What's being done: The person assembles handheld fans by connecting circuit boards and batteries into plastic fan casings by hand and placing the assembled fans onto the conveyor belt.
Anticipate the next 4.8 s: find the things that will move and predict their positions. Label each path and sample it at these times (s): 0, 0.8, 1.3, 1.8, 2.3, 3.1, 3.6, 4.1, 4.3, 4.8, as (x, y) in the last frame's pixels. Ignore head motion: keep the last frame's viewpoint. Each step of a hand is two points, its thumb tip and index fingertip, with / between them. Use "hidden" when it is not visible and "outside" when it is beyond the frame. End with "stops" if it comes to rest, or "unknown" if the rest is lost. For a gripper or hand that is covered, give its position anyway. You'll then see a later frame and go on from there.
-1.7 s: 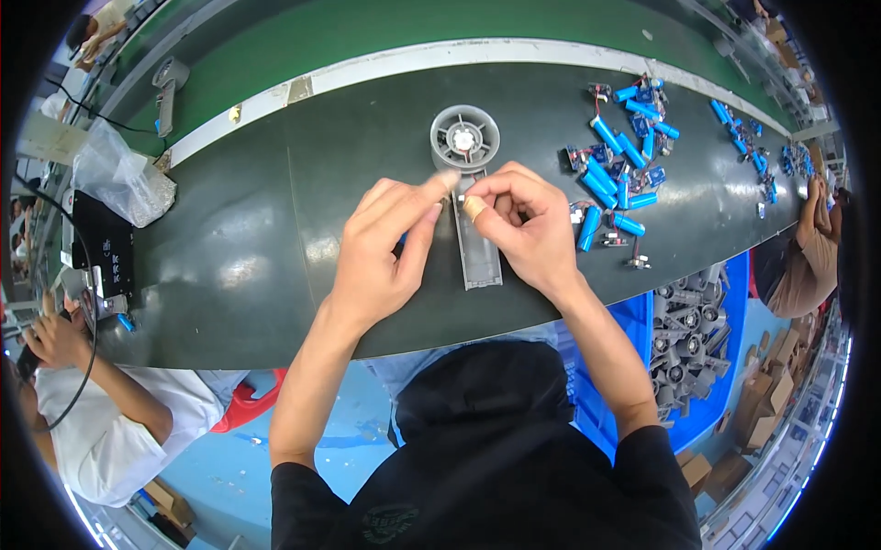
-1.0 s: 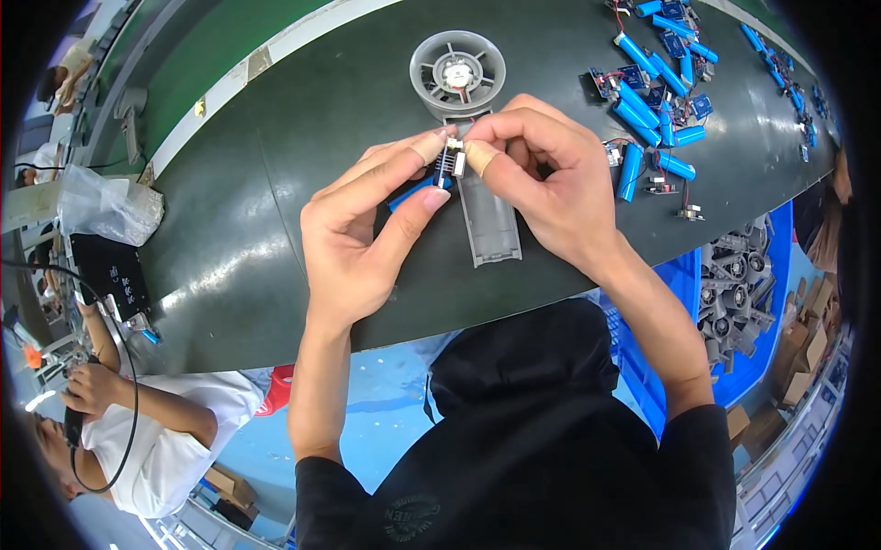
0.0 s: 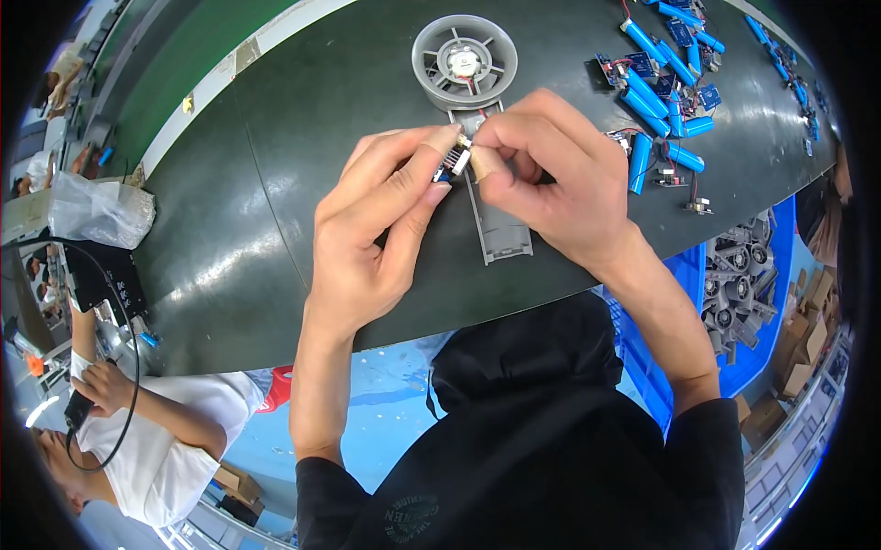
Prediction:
gray plastic fan casing: (474, 124) (469, 114) outside outside (155, 7) stops
blue battery with circuit board: (452, 164) (444, 149) outside outside (138, 72) stops
gray plastic fan casing: hidden hidden hidden hidden hidden (559, 8) (523, 84) stops
blue battery with circuit board: hidden hidden hidden hidden hidden (639, 39) (639, 39) (631, 40) (583, 89) (592, 144)
left hand: (434, 187)/(454, 138) (428, 172)/(451, 127) outside outside outside (497, 1)/outside (506, 38)/outside (530, 102)/(549, 70) (563, 103)/(583, 35) (566, 139)/(579, 89)
right hand: (485, 151)/(484, 140) (484, 150)/(486, 130) outside outside unknown

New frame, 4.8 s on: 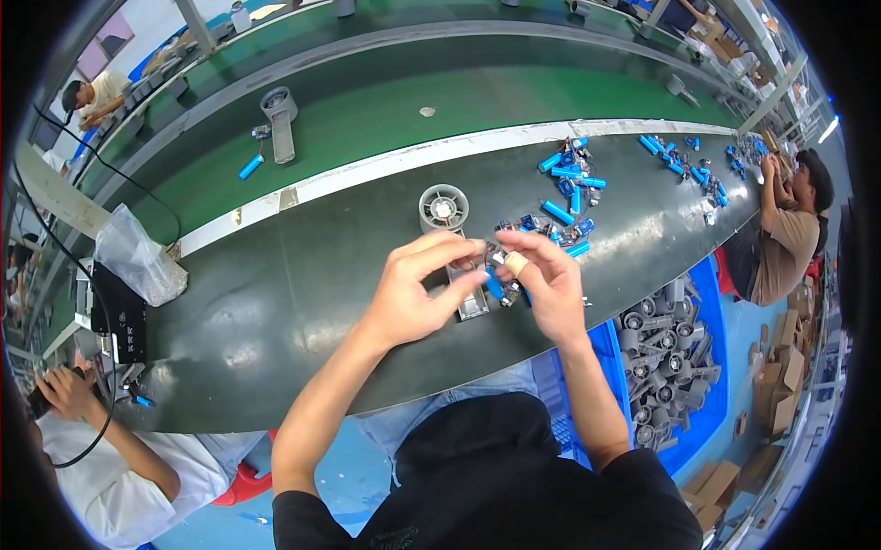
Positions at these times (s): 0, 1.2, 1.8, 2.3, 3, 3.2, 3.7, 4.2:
blue battery with circuit board: (494, 275) (494, 243) (475, 236) stops
left hand: (476, 274)/(481, 245) (453, 246)/(456, 237) (460, 250)/(462, 240) (466, 253)/(467, 242) (463, 251)/(465, 239) (464, 253)/(465, 240) (463, 252)/(464, 239) (466, 255)/(472, 240)
right hand: (509, 259)/(498, 237) (484, 254)/(486, 230) (474, 253)/(474, 223) (475, 256)/(477, 219) (468, 259)/(476, 224) (468, 257)/(477, 224) (474, 256)/(474, 224) (476, 258)/(472, 223)

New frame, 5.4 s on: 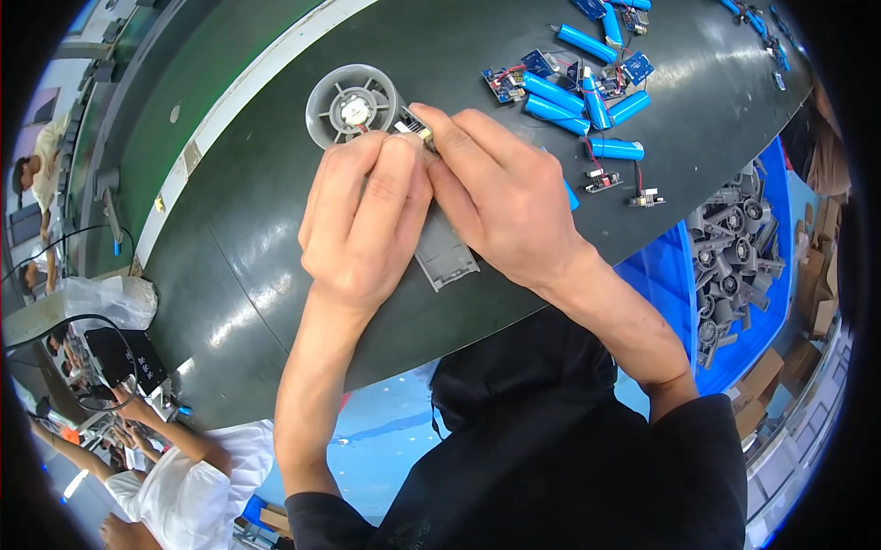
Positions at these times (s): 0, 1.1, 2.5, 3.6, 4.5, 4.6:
gray plastic fan casing: (385, 158) (386, 157) (381, 154) (235, 260) (136, 63) (136, 63)
blue battery with circuit board: (416, 132) (402, 139) (436, 133) (407, 166) (245, 23) (245, 23)
left hand: (408, 159)/(407, 139) (405, 163)/(404, 144) (432, 171)/(422, 149) (348, 222)/(212, 250) (191, 42)/(181, 48) (183, 53)/(182, 56)
right hand: (433, 161)/(413, 110) (430, 168)/(407, 111) (451, 160)/(423, 108) (382, 193)/(353, 119) outside unknown

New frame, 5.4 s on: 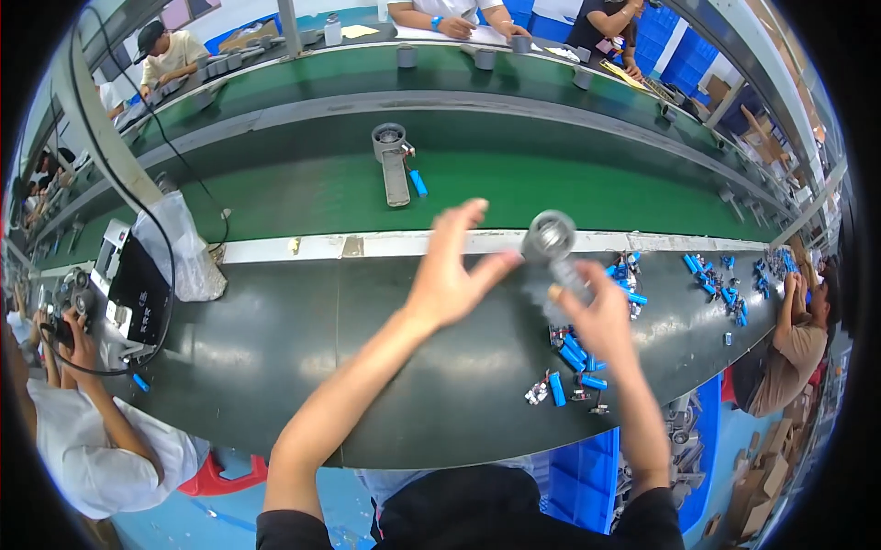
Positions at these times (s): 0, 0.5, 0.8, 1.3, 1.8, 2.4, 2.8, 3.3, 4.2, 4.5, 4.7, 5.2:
gray plastic fan casing: (560, 264) (473, 339) (483, 348) stops
blue battery with circuit board: hidden hidden (581, 332) (573, 325) (518, 330) (516, 344) (515, 359) (516, 358) (505, 365) (507, 364) (508, 371) (500, 378)
left hand: (502, 253)/(478, 205) (485, 318)/(485, 267) (464, 324)/(480, 303) (475, 348)/(485, 339) (488, 337)/(490, 331) (487, 337)/(492, 328) (487, 333)/(490, 326) (486, 334)/(490, 322) (482, 343)/(492, 334) (483, 342)/(492, 332) (486, 339)/(493, 334) (480, 334)/(488, 330)
right hand: (556, 291)/(574, 268) (600, 335)/(601, 320) (582, 335)/(585, 310) (577, 320)/(588, 300) (548, 326)/(534, 311) (535, 348)/(533, 327) (532, 344)/(527, 321) (535, 350)/(538, 325) (516, 325)/(505, 333) (525, 341)/(517, 319) (527, 355)/(519, 332) (524, 372)/(507, 352)

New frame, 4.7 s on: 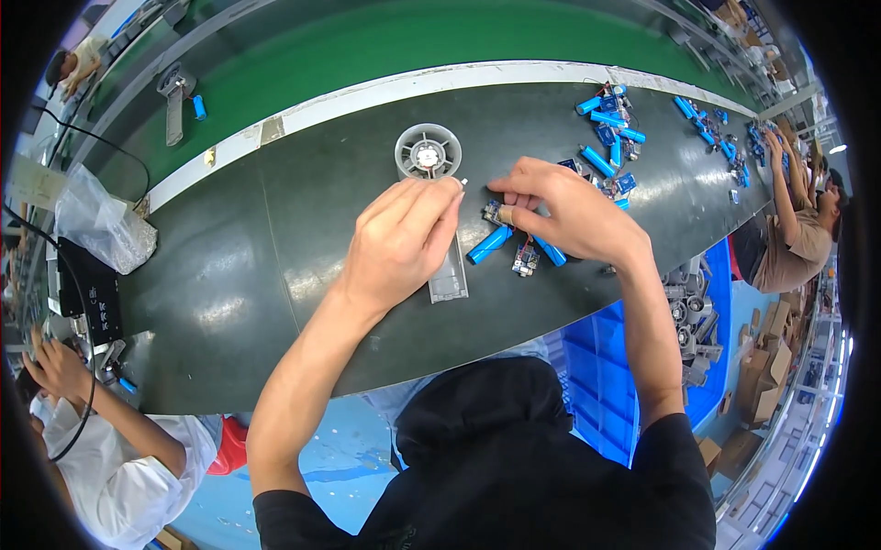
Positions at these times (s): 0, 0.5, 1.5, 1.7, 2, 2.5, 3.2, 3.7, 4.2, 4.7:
gray plastic fan casing: (436, 206) (436, 206) (436, 206) (451, 218) (451, 216) (441, 218) (455, 220) stops
blue battery with circuit board: (490, 238) (482, 248) (484, 212) (485, 205) (483, 214) (496, 233) (482, 198) stops
left hand: (451, 199)/(458, 190) (443, 195)/(450, 186) (459, 210)/(462, 198) (469, 217)/(476, 208) (466, 212)/(468, 202) (461, 208)/(462, 200) (473, 214)/(470, 203) (470, 217)/(473, 206) stops
right hand: (510, 213)/(494, 187) (511, 236)/(484, 213) (484, 226)/(482, 190) (488, 221)/(481, 185) (503, 210)/(485, 184) (520, 214)/(510, 183) (484, 220)/(489, 186) stops

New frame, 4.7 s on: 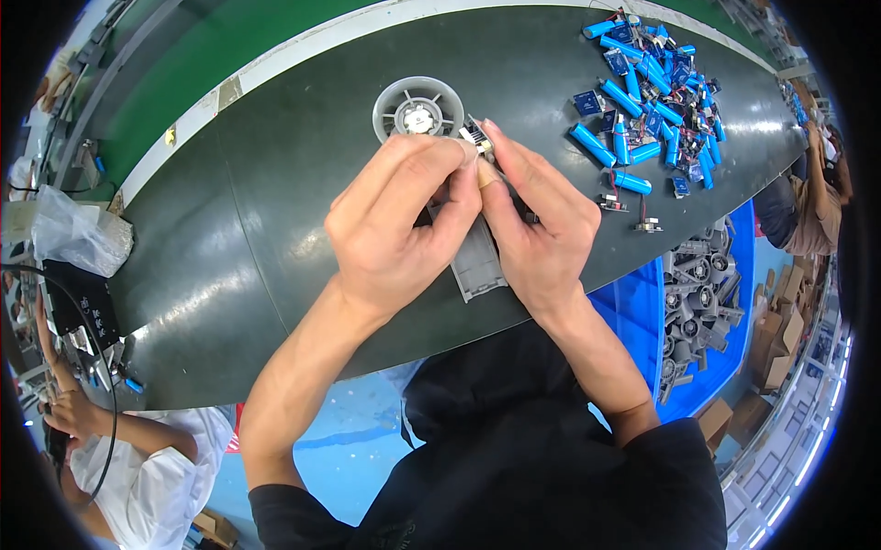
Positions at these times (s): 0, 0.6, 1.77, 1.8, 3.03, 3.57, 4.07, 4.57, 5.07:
blue battery with circuit board: (476, 140) (476, 141) (474, 148) (475, 149) (467, 154) (465, 154) (468, 156) stops
right hand: (487, 175)/(488, 125) (479, 172)/(487, 125) (481, 176)/(479, 131) (481, 176)/(480, 132) (473, 180)/(476, 138) (467, 179)/(476, 141) stops

